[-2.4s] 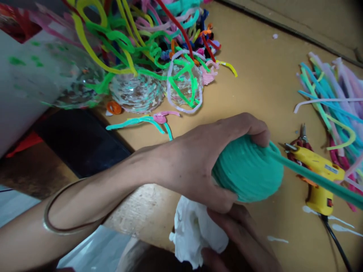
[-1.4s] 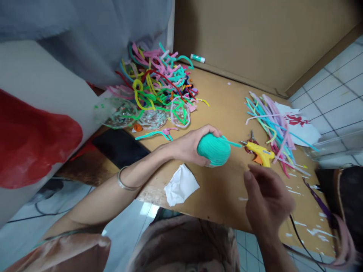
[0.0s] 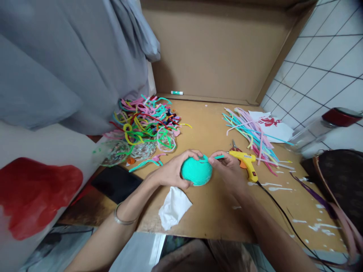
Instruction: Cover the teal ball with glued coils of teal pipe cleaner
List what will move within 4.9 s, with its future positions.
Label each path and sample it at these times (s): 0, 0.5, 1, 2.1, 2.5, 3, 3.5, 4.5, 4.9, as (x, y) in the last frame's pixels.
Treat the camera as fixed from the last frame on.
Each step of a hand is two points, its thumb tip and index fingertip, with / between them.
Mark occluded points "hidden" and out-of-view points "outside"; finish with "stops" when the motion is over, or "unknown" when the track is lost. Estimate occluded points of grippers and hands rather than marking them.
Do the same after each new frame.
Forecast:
teal pipe cleaner: (216, 158) (214, 159) (214, 159) (213, 160) (212, 159) (212, 159) (209, 157) (206, 160) (206, 159)
left hand: (191, 186)/(198, 161) (192, 188)/(199, 164) (192, 189)/(199, 166) (191, 188)/(200, 167) (189, 185)/(199, 165) (186, 180)/(200, 162) (179, 177)/(197, 158) (190, 181)/(198, 163) (193, 183)/(199, 164)
right hand: (209, 159)/(210, 161) (207, 162)/(208, 163) (207, 161)/(208, 163) (205, 164)/(208, 165) (205, 162)/(208, 163) (204, 161)/(206, 163) (204, 158)/(203, 162) (200, 161)/(202, 166) (199, 161)/(202, 166)

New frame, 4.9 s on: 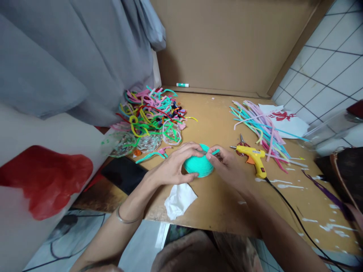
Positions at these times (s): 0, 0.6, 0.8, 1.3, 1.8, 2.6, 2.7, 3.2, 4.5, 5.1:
teal pipe cleaner: (213, 153) (211, 157) (211, 156) (209, 152) (210, 151) (204, 146) (203, 145) (204, 148) stops
yellow hot glue gun: (254, 156) (254, 156) (254, 156) (254, 156) (254, 156) (261, 157) (248, 150) (249, 152) (229, 138) (228, 139)
left hand: (199, 176)/(205, 158) (202, 175)/(201, 156) (202, 176)/(201, 156) (202, 177)/(203, 158) (204, 181)/(202, 158) (202, 173)/(198, 152) stops
right hand: (206, 155)/(209, 160) (207, 160)/(208, 159) (207, 159)/(209, 160) (206, 155)/(209, 159) (204, 156)/(208, 158) (232, 148)/(236, 149) (240, 149)/(252, 150) (245, 156)/(256, 157) (232, 146)/(235, 143) (232, 146)/(236, 147)

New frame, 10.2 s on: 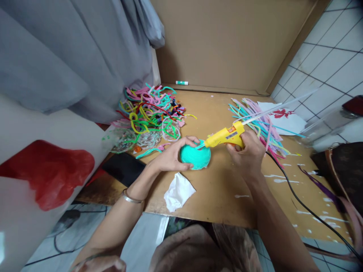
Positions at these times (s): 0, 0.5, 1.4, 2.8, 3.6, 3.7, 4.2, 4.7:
yellow hot glue gun: (228, 134) (231, 134) (230, 144) (242, 149) stops
right hand: (233, 143)/(235, 146) (230, 141)/(236, 143) (224, 143)/(227, 140) (203, 145)/(206, 147) stops

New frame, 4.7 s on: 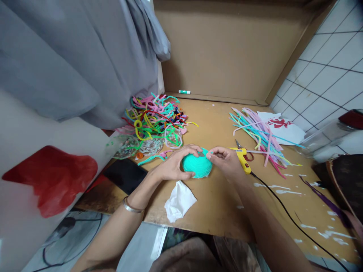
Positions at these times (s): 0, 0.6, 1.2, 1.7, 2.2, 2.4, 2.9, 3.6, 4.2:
right hand: (205, 155)/(208, 156) (205, 154)/(208, 157) (204, 154)/(208, 155) (204, 154)/(207, 156) (204, 153)/(207, 155) (204, 154)/(207, 155) (208, 152)/(211, 154) (201, 150)/(203, 151) (221, 144)/(219, 148)

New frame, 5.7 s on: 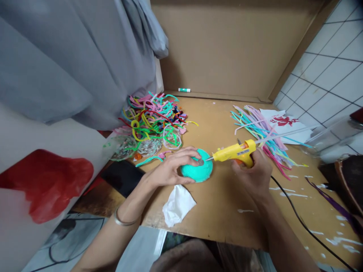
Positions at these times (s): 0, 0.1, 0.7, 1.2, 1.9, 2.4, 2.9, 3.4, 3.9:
yellow hot glue gun: (237, 153) (238, 153) (235, 157) stops
right hand: (236, 159)/(244, 159) (237, 161)/(243, 159) (236, 162)/(238, 156) (238, 162)/(238, 157) (238, 162)/(237, 157) (239, 163)/(238, 159) stops

